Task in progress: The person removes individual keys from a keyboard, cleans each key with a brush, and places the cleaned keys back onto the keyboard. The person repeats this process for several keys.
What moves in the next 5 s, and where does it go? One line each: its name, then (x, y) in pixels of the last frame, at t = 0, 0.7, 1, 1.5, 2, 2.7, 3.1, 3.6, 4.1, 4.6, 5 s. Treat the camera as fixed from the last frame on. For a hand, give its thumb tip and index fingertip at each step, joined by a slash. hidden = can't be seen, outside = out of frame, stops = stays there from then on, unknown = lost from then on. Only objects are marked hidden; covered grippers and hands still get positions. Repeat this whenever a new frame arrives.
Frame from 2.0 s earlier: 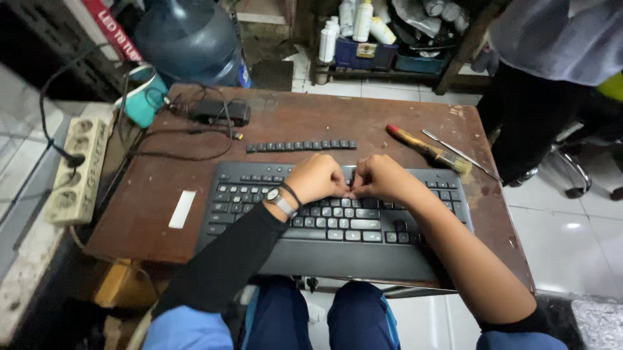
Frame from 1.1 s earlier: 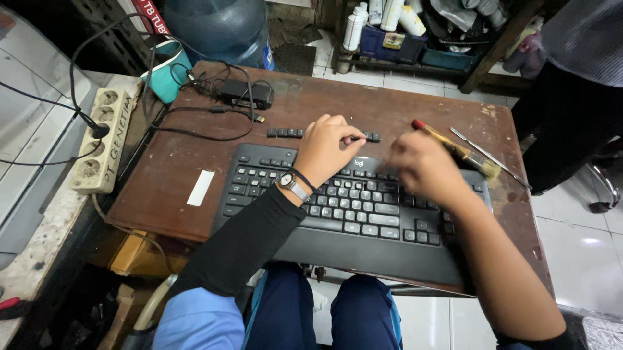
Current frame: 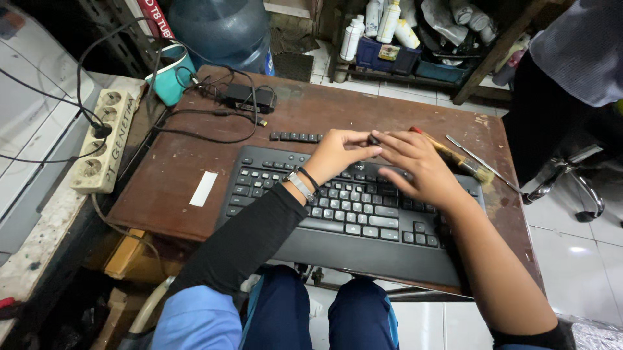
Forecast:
wooden paintbrush with red tip: (453, 156) (453, 120) (436, 134) (456, 157) (449, 154) (451, 151) (433, 162) (439, 153) (436, 143) (452, 125) (457, 120)
black keycap: (373, 140) (370, 141) (371, 147) (376, 150) (367, 155) (371, 157) (366, 157) (366, 154) (372, 150) (369, 144) (364, 144)
left hand: (382, 152)/(380, 134) (373, 153)/(377, 136) (370, 157)/(374, 140) (383, 162)/(378, 144) (383, 162)/(383, 145) (386, 165)/(389, 150) (379, 165)/(383, 148) (379, 163)/(383, 146) (373, 161)/(376, 145) (371, 153)/(375, 137) (374, 144)/(375, 134)
right hand: (379, 172)/(375, 155) (461, 134)/(469, 144) (412, 145)/(429, 130) (421, 153)/(435, 147) (420, 153)/(427, 156) (421, 153)/(433, 149) (408, 160)/(417, 156) (413, 159)/(420, 154) (407, 146)/(416, 136) (434, 135)/(446, 119) (439, 131)/(451, 112)

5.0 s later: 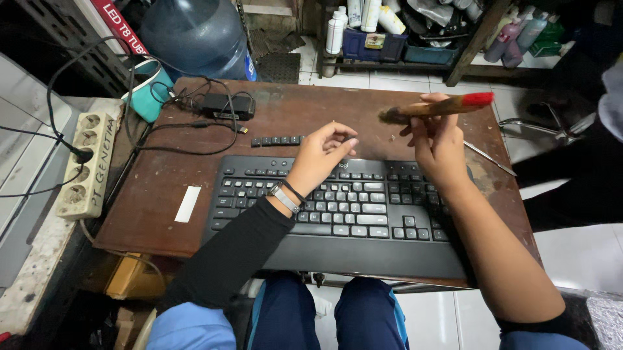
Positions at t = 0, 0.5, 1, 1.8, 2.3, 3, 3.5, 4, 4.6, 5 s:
wooden paintbrush with red tip: (433, 108) (397, 170) (399, 159) (417, 137) (428, 141) (428, 141) (428, 141) (428, 141) (428, 141) (421, 136)
black keycap: (344, 142) (342, 147) (339, 149) (347, 142) (359, 153) (350, 182) (346, 184) (346, 185) hidden hidden
left hand: (353, 141)/(354, 131) (357, 150)/(357, 138) (350, 154)/(355, 127) (344, 148)/(355, 127) (357, 161)/(363, 137) (332, 171)/(333, 163) (341, 189)/(341, 179) (342, 188)/(341, 186) (341, 166)/(341, 162) (342, 149)/(342, 136)
right hand: (417, 121)/(427, 101) (378, 176)/(374, 155) (380, 164)/(376, 147) (425, 145)/(434, 130) (369, 160)/(366, 152) (353, 189)/(354, 180) (352, 189)/(353, 181) (351, 188)/(353, 185) (369, 161)/(371, 156) (426, 151)/(432, 138)

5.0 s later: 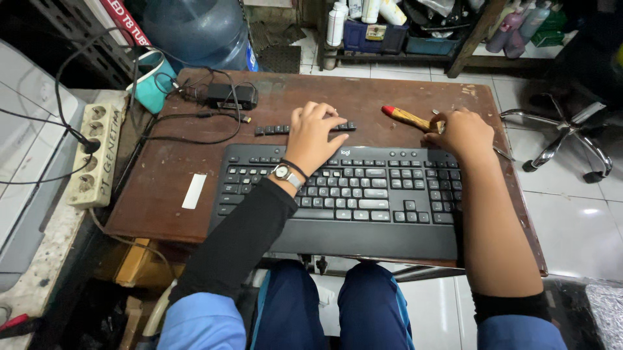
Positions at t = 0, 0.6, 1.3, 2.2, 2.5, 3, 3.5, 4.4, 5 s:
wooden paintbrush with red tip: (422, 123) (427, 119) (418, 118) (397, 147) (429, 110) (444, 103) (434, 112) (418, 111) (442, 107)
black keycap: (351, 125) (359, 122) hidden hidden (366, 133) (367, 134) (360, 132) stops
left hand: (344, 138)/(345, 124) (359, 131)/(360, 119) (365, 141)/(373, 127) (363, 148)/(367, 130) (368, 142)/(371, 126) (368, 143)/(373, 127) (362, 138)/(370, 122) (362, 143)/(366, 125) (362, 145)/(367, 126)
right hand: (428, 139)/(433, 126) (434, 134)/(439, 118) (374, 136)/(395, 118) (366, 155)/(374, 151) (389, 117)/(409, 109) (402, 114)/(422, 105) (392, 117)/(413, 111) (390, 114)/(407, 107) (404, 109)/(425, 103)

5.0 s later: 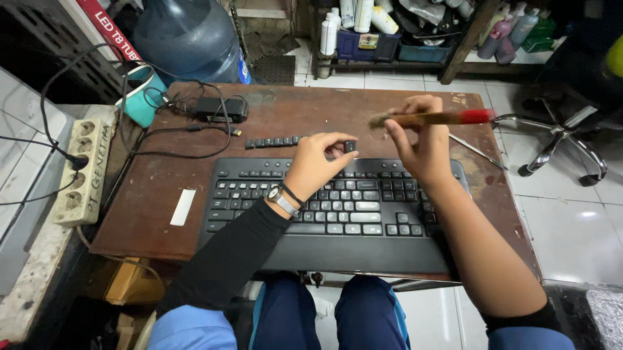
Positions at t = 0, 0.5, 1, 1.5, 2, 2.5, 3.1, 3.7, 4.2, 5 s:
wooden paintbrush with red tip: (428, 119) (428, 108) (432, 121) (413, 108) (401, 130) (422, 141) stops
black keycap: (349, 146) (346, 144) (349, 142) (340, 135) (341, 148) (344, 153) (340, 159) (333, 168) (328, 181) (328, 184)
left hand: (351, 156)/(355, 137) (355, 151)/(357, 136) (347, 150)/(356, 123) (340, 141)/(342, 127) (342, 154)/(344, 140) (342, 161)/(348, 141) (340, 170)/(338, 161) (330, 168)/(326, 162) (326, 185)/(324, 178) (324, 188)/(323, 182)
right hand: (391, 120)/(412, 114) (394, 113)/(412, 109) (387, 126)/(406, 118) (406, 136)/(421, 113) (378, 136)/(372, 118) (352, 158)/(345, 146) (343, 164)/(340, 157) (338, 180)/(335, 170) (334, 188)/(331, 181) (335, 187)/(335, 183)

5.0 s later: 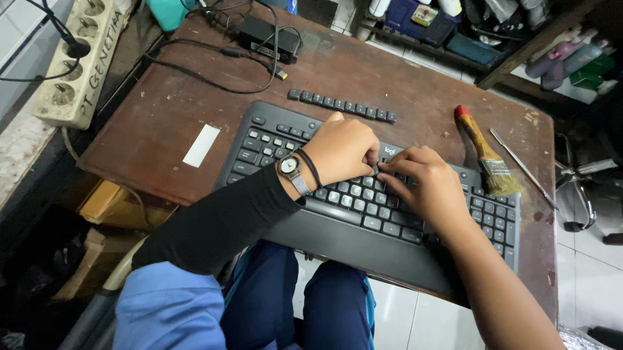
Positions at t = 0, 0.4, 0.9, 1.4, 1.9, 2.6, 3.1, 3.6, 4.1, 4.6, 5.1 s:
wooden paintbrush with red tip: (485, 151) (485, 151) (485, 151) (480, 139) (517, 141) (566, 136) (583, 136) outside (594, 149) (511, 101) (489, 122)
black keycap: (390, 117) (390, 117) (390, 117) (396, 114) (410, 116) (441, 122) (447, 124) (436, 123) (429, 121) (439, 124) (429, 126)
left hand: (370, 172)/(370, 165) (369, 172)/(366, 168) (384, 142)/(388, 137) (396, 123)/(400, 116) (439, 130)/(451, 112) (445, 129)/(453, 111) (454, 133)/(456, 114) (446, 129)/(446, 124) (430, 124)/(446, 88) (444, 131)/(460, 100) (434, 139)/(445, 121)
right hand: (383, 176)/(385, 171) (381, 176)/(380, 173) (411, 148)/(418, 142) (465, 156)/(495, 154) (441, 143)/(483, 127) (491, 117)/(535, 120) (504, 113)/(544, 118) (539, 132)/(567, 129) (500, 131)/(538, 127) (470, 122)/(506, 117) (468, 138)/(492, 133)

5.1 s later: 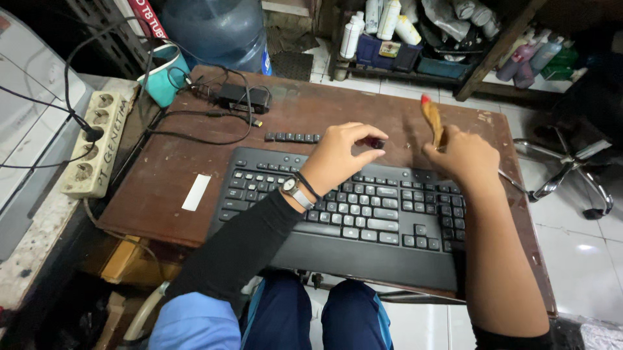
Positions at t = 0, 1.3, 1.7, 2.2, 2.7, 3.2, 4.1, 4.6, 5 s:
wooden paintbrush with red tip: (436, 130) (431, 157) stops
black keycap: (377, 143) (342, 173) (337, 182) (338, 184) (338, 185) (336, 185) (336, 183) hidden hidden
left hand: (382, 152)/(386, 136) (337, 180)/(340, 167) (332, 194)/(335, 179) (329, 189)/(332, 182) (332, 189)/(332, 182) (331, 189)/(330, 182) (332, 190)/(333, 181) (340, 147)/(341, 134) (346, 145)/(346, 134)
right hand: (424, 146)/(447, 138) (346, 185)/(347, 169) (343, 188)/(341, 177) (345, 191)/(345, 178) (345, 191)/(344, 179) (342, 191)/(343, 180) (343, 192)/(346, 189) (416, 137)/(433, 130) (409, 149)/(442, 161)

